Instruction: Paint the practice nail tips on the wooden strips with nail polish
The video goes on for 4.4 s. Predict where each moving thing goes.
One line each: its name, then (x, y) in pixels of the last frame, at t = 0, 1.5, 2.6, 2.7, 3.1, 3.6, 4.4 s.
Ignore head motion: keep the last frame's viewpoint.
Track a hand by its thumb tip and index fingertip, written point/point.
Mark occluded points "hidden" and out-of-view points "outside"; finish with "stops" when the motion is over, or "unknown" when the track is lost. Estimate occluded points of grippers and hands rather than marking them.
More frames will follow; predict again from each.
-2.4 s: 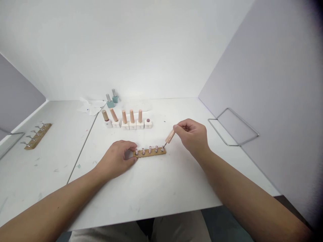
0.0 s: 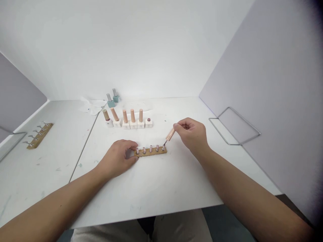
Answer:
peach brush cap of pink polish: (171, 134) (171, 138) (167, 115) (162, 110) (152, 110) (152, 111) (148, 116)
right hand: (176, 126)/(178, 130) (174, 129)/(176, 133) (173, 107)/(174, 110) (168, 103)/(169, 105) (156, 102)/(156, 105) (155, 104)/(155, 107) (150, 109)/(150, 114)

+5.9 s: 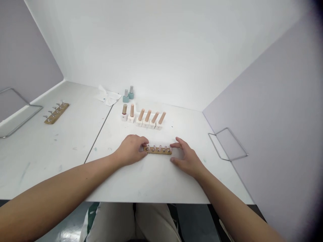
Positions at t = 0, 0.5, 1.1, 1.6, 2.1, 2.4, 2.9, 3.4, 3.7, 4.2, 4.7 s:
wooden strip with pink nail tips: (158, 151) (165, 152) (214, 165) stops
wooden strip with clear nail tips: (57, 113) (57, 113) (57, 113) (57, 113) (55, 114) (55, 114) (57, 113) (79, 127) (113, 142) (147, 154) (147, 155)
left hand: (144, 152)/(147, 147) (144, 153)/(147, 145) (146, 152)/(146, 142) (119, 146)/(115, 134) (57, 121)/(22, 115) (54, 121)/(26, 113) (55, 121)/(36, 111) (68, 134)/(58, 125) (95, 146)/(91, 135) (134, 154)/(136, 143) (133, 155)/(137, 143)
right hand: (173, 157)/(176, 138) (178, 158)/(180, 145) (220, 177)/(228, 173) (219, 176)/(229, 176) unknown

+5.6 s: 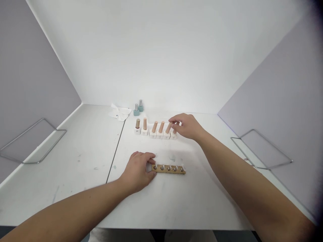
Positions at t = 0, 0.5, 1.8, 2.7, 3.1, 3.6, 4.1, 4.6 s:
peach brush cap of green polish: (169, 127) (169, 127) (177, 128) (164, 156) (163, 154) (166, 150) (162, 156) (162, 152)
right hand: (172, 125)/(169, 124) (171, 123)/(170, 123) (181, 120)/(183, 121) (166, 148)/(169, 147) (166, 147)/(168, 147) (170, 144)/(172, 143) (165, 148)/(167, 149) (166, 145)/(168, 145)

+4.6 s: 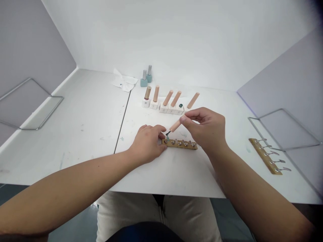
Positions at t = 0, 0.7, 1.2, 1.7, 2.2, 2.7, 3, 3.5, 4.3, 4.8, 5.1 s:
right hand: (183, 117)/(185, 118) (181, 120)/(183, 120) (181, 116)/(183, 116) (179, 119)/(181, 120) (185, 114)/(187, 114) (181, 118)/(182, 119) (182, 116)/(184, 116) (182, 118)/(183, 120) (182, 118)/(184, 120) (187, 115)/(187, 117) (188, 118)/(187, 124)

